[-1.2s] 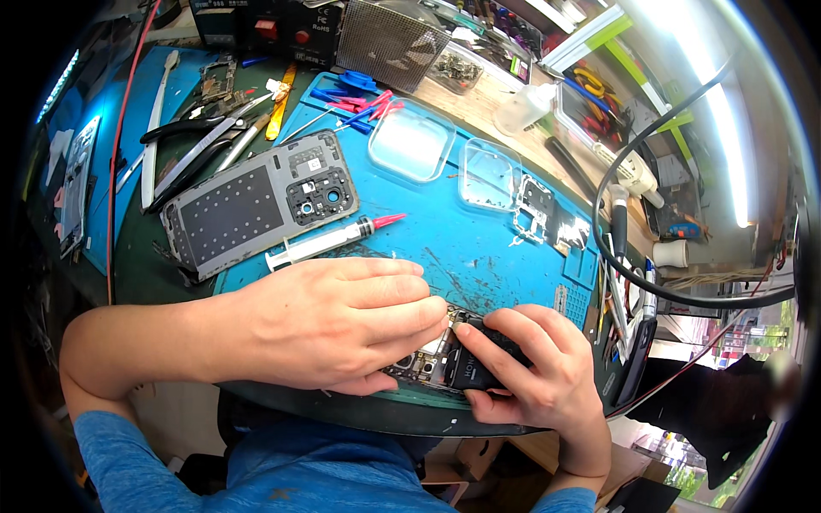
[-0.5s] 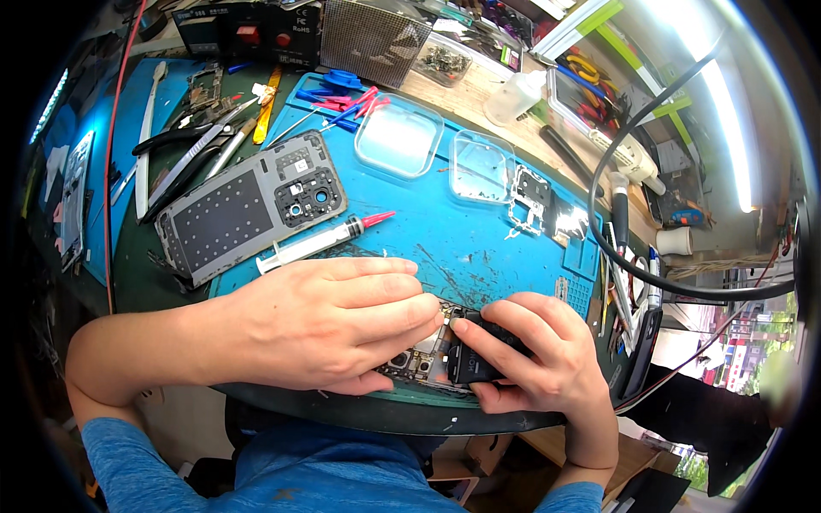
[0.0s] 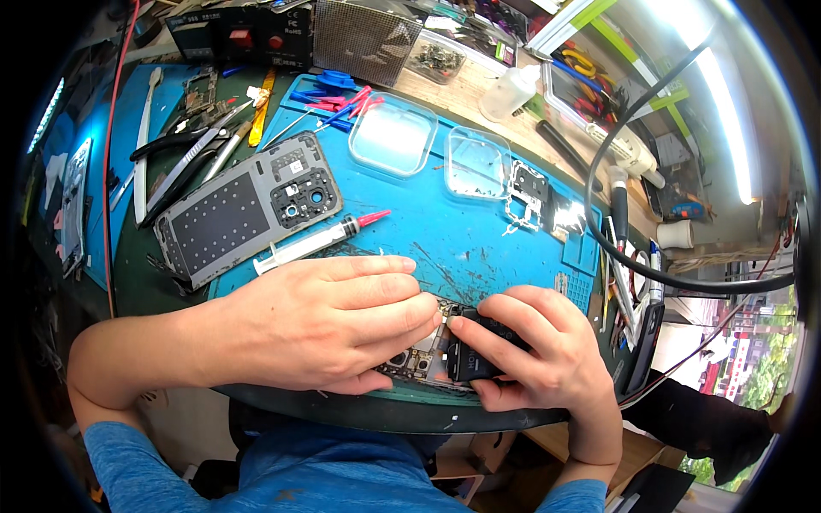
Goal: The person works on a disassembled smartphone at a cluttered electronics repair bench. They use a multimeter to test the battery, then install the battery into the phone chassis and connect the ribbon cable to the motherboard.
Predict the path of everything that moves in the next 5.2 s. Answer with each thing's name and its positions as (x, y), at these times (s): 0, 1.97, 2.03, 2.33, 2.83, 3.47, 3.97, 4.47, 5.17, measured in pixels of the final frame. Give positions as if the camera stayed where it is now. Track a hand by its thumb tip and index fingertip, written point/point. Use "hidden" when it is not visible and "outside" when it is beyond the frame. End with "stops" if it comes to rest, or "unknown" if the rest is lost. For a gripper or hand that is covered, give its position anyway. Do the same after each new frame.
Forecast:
black phone battery: (489, 351) (488, 350) (488, 350) (489, 347) (488, 348) (491, 351) (488, 352) (489, 352) (491, 368)
right hand: (473, 376)/(456, 327) (472, 373)/(455, 327) (482, 369)/(456, 326) (487, 366)/(458, 324) (473, 373)/(450, 329) (477, 374)/(462, 335) (470, 383)/(453, 353) (470, 378)/(461, 348) (462, 391)/(478, 359)

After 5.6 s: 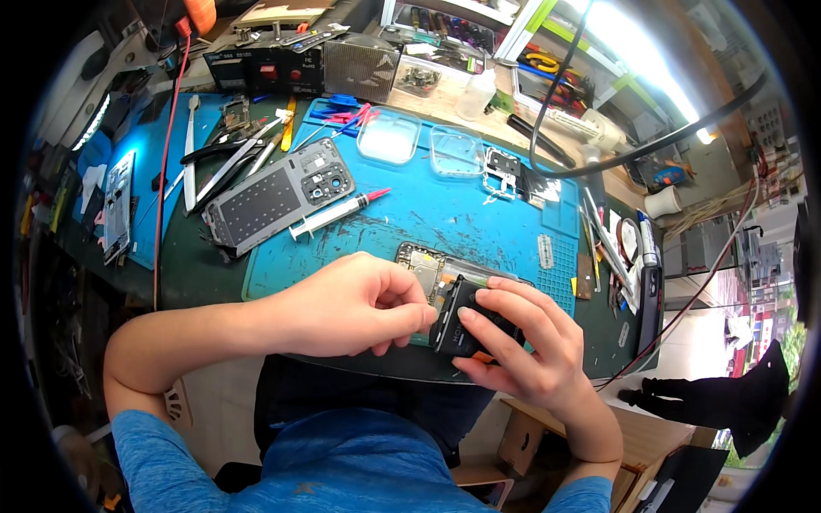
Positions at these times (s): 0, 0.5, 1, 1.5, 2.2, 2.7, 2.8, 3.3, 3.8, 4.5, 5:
black phone battery: (481, 323) (480, 330) (477, 317) (483, 321) (496, 328) (496, 330) (495, 330) (491, 328) (487, 307) (480, 306) (477, 308)
left hand: (431, 320)/(417, 335) (446, 296)/(434, 300) (445, 286)/(430, 285) (457, 303)/(442, 304) (477, 304)/(462, 309) (474, 312)/(466, 321) (472, 312)/(464, 321) (468, 312)/(461, 319) (416, 264)/(422, 247) (392, 340)/(430, 273) (393, 340)/(429, 276)
right hand: (464, 352)/(466, 313) (464, 355)/(465, 316) (462, 344)/(465, 306) (468, 345)/(476, 311) (468, 350)/(490, 312) (464, 354)/(487, 311) (464, 354)/(484, 311) (461, 358)/(481, 313) (475, 332)/(470, 283) (474, 339)/(458, 279) (473, 338)/(459, 278)

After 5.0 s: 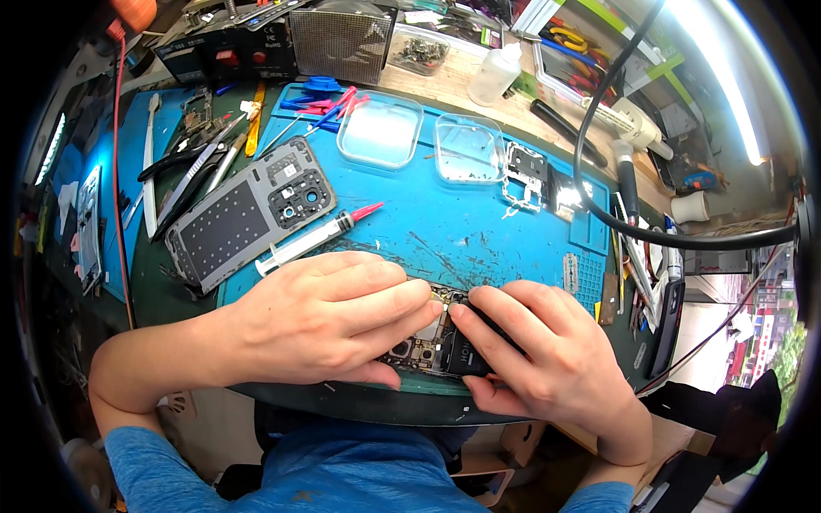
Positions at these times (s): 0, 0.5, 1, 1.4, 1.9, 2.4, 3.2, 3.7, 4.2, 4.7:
right hand: (481, 374)/(468, 311) (480, 376)/(467, 311) (474, 375)/(471, 310) (474, 374)/(469, 315) (473, 374)/(463, 314) (472, 373)/(464, 317) (471, 373)/(460, 317) (472, 374)/(461, 319) (473, 372)/(461, 313) (464, 375)/(449, 342)

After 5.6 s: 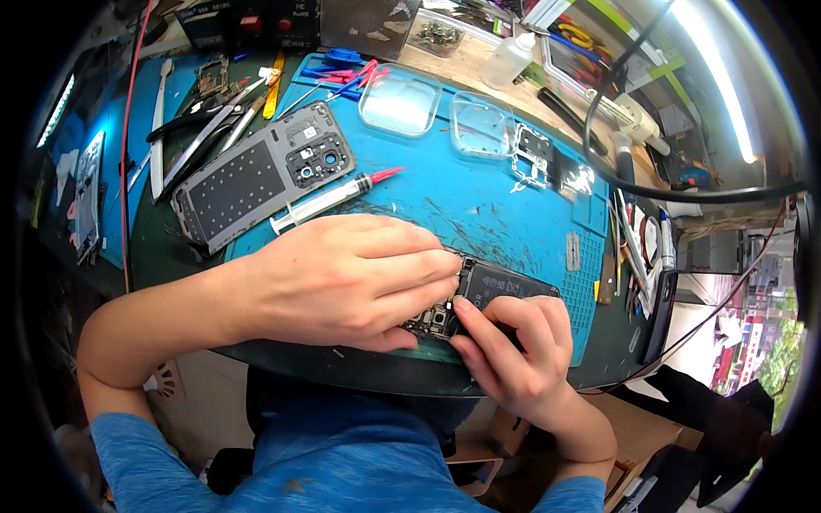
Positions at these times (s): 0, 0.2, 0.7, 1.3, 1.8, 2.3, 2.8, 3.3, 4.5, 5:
left hand: (410, 334)/(448, 281) (409, 337)/(445, 292) (396, 337)/(439, 301) (393, 338)/(437, 301) (396, 338)/(440, 302) (398, 337)/(441, 301) (396, 339)/(438, 307) (395, 338)/(435, 309) (396, 365)/(437, 303) (396, 375)/(435, 302)
right hand: (459, 337)/(463, 302) (457, 335)/(460, 299) (458, 339)/(462, 303) (466, 335)/(466, 309) (460, 343)/(462, 310) (469, 345)/(465, 317) (457, 347)/(460, 317) (452, 347)/(457, 318) (490, 353)/(480, 309) (474, 353)/(461, 318)

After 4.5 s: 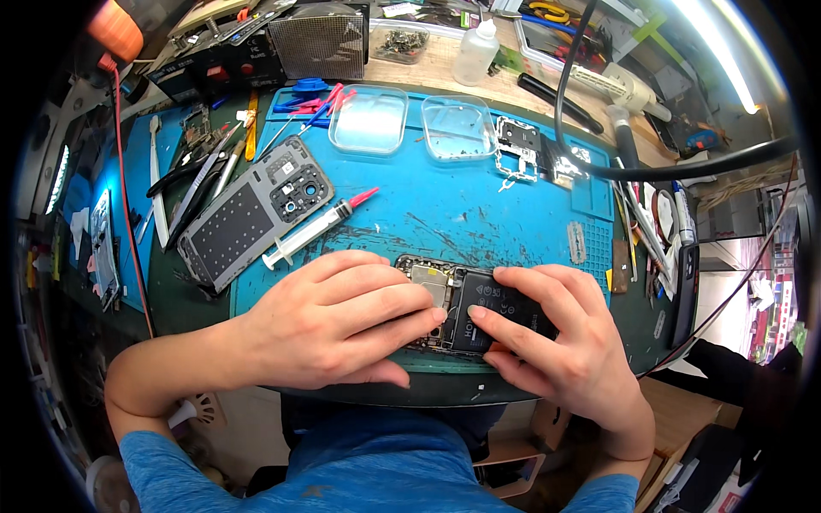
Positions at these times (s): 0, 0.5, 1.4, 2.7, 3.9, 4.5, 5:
left hand: (403, 379)/(436, 316) (403, 389)/(435, 314) (408, 375)/(432, 324) (404, 367)/(432, 323) (398, 352)/(439, 319) stops
right hand: (500, 358)/(481, 316) (483, 360)/(462, 327) (486, 348)/(461, 328) (477, 347)/(459, 330) (480, 349)/(469, 325) (496, 339)/(469, 328) (494, 336)/(470, 326)

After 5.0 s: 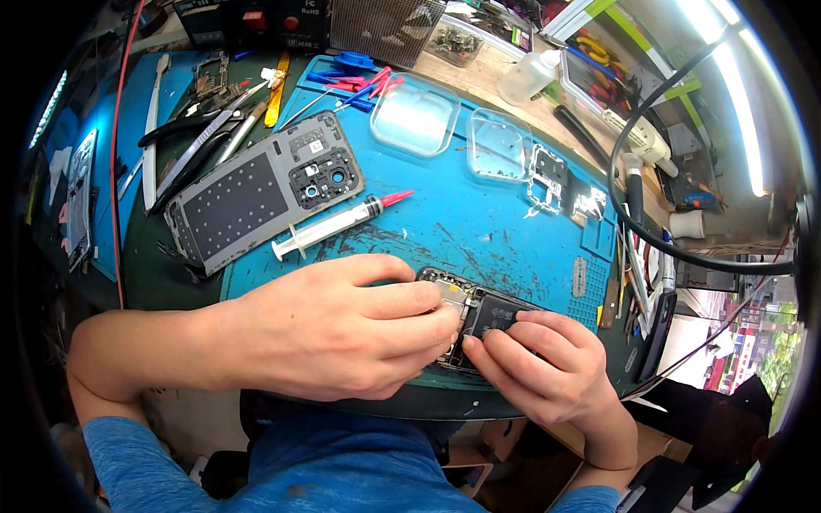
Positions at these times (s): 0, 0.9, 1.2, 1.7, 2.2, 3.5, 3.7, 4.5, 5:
left hand: (397, 356)/(442, 333) (393, 349)/(447, 329) (393, 349)/(447, 330) (397, 342)/(458, 301) (388, 338)/(458, 302) (394, 334)/(458, 302) (393, 334)/(456, 302) stops
right hand: (492, 354)/(474, 343) (500, 349)/(491, 325) (495, 336)/(486, 302) (493, 336)/(484, 300) (492, 337)/(485, 302) (497, 348)/(491, 305) (500, 349)/(491, 307) (501, 352)/(488, 306) (504, 358)/(491, 303)

